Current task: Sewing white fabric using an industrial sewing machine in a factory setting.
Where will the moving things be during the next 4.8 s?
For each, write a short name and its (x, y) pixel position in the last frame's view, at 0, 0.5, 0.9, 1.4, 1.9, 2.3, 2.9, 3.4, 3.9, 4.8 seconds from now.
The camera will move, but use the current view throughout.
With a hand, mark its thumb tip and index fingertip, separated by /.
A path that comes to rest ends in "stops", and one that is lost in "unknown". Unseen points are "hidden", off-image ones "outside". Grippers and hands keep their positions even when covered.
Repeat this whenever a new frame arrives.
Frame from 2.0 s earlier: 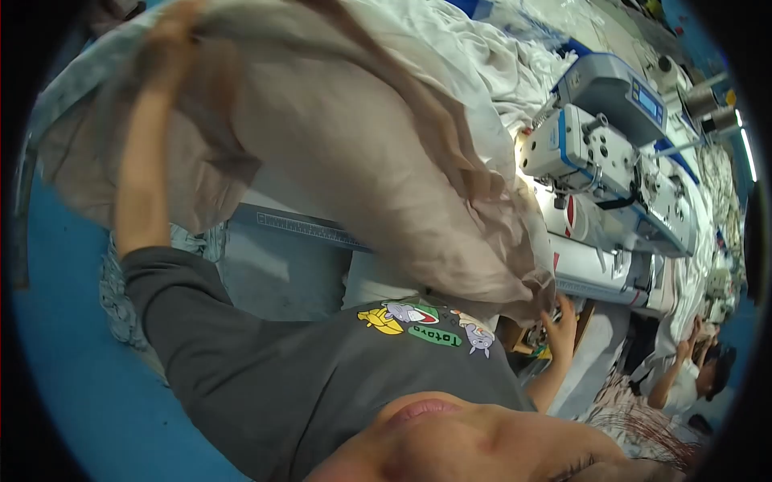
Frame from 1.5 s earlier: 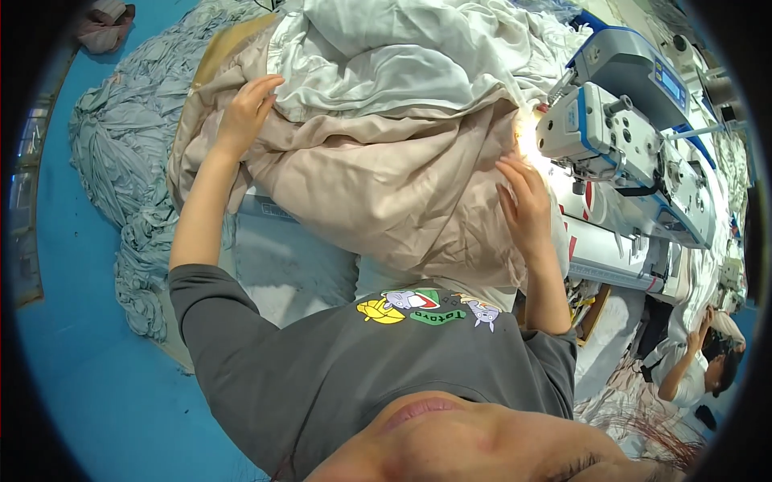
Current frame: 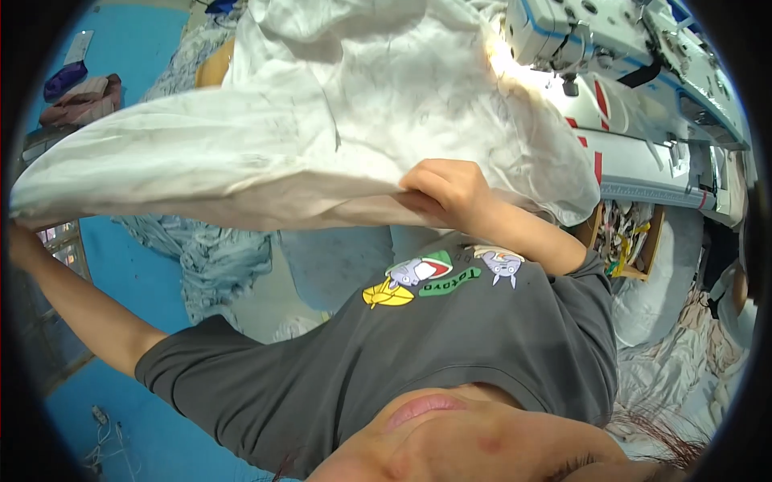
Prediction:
white and beige layered fabric: (356, 127) (332, 134) (319, 117) (277, 140) (347, 109) (388, 108) (386, 111) (387, 114) (387, 114) (332, 123)
right hand: (396, 184)/(398, 172) (396, 190)/(389, 185) (478, 206)/(477, 199) (518, 191)/(517, 188) (511, 182)/(514, 178) (495, 164)/(500, 165) (486, 165)/(488, 163) (486, 164)/(493, 159) (488, 173)/(491, 166) (496, 188)/(503, 187)

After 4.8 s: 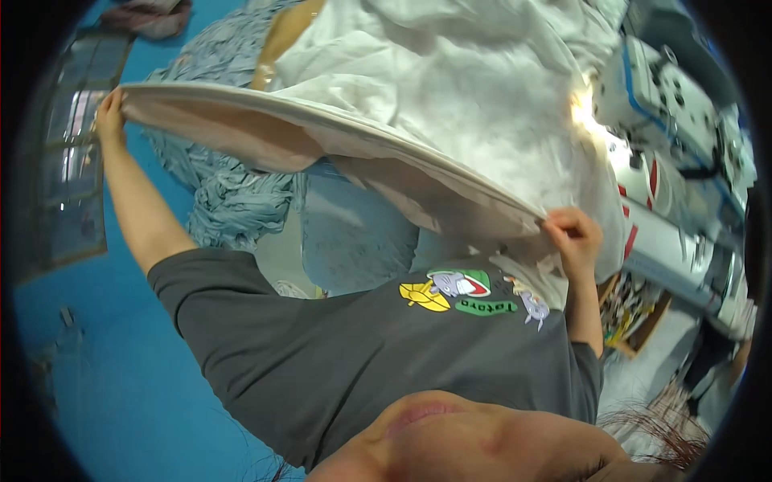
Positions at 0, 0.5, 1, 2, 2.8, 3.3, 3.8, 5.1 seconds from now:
white and beige layered fabric: (416, 114) (434, 121) (506, 124) (441, 98) (410, 101) (403, 104) (392, 92) (436, 105)
left hand: (114, 94)/(116, 93) (131, 77)/(134, 74) (516, 173)/(534, 151) (116, 66)/(115, 63) unknown
right hand: (546, 222)/(553, 223) (549, 236)/(552, 232) (527, 182)/(530, 180) (571, 178)/(563, 159) (429, 97)/(430, 80) (427, 160)/(432, 156) (417, 146)/(415, 140) (522, 160)/(530, 157)

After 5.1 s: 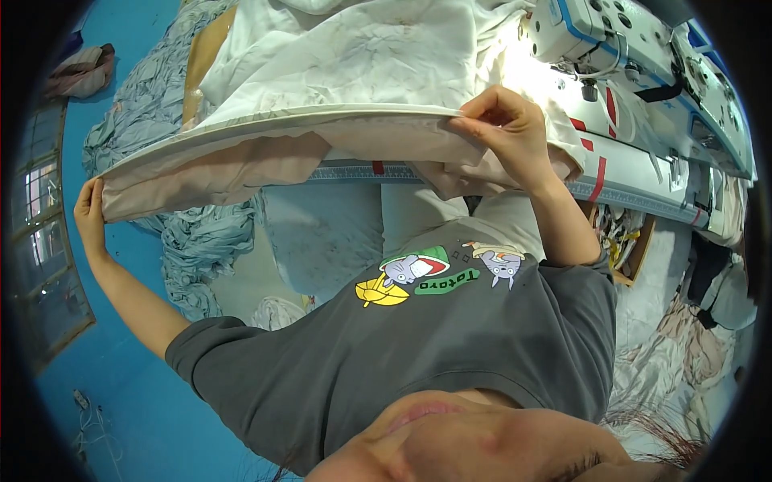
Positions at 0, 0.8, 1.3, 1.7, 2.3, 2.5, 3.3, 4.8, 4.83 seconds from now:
white and beige layered fabric: (350, 90) (330, 99) (370, 89) (411, 80) (366, 72) (362, 73) (356, 80) (350, 72) (354, 71)
left hand: (98, 184)/(100, 179) (121, 156)/(123, 152) (394, 107)/(408, 81) (330, 119)/(340, 111) (117, 129)/(123, 119) (138, 109)/(142, 104) (146, 98)/(148, 98) (168, 89)/(171, 89) (167, 90)/(170, 90)
right hand: (456, 126)/(464, 120) (463, 129)/(465, 127) (420, 121)/(423, 115) (416, 138)/(405, 130) (502, 114)/(492, 102) (506, 120)/(497, 113) (475, 158)/(486, 122) (498, 122)/(501, 108) (506, 121)/(506, 110)

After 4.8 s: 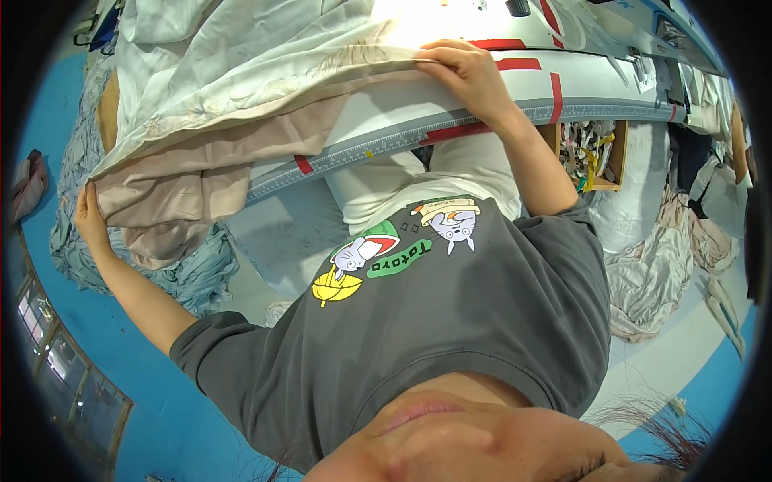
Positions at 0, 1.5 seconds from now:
white and beige layered fabric: (241, 84) (252, 57)
left hand: (89, 186)/(93, 183) (98, 201)/(104, 197)
right hand: (421, 70)/(417, 57) (468, 47)/(472, 42)

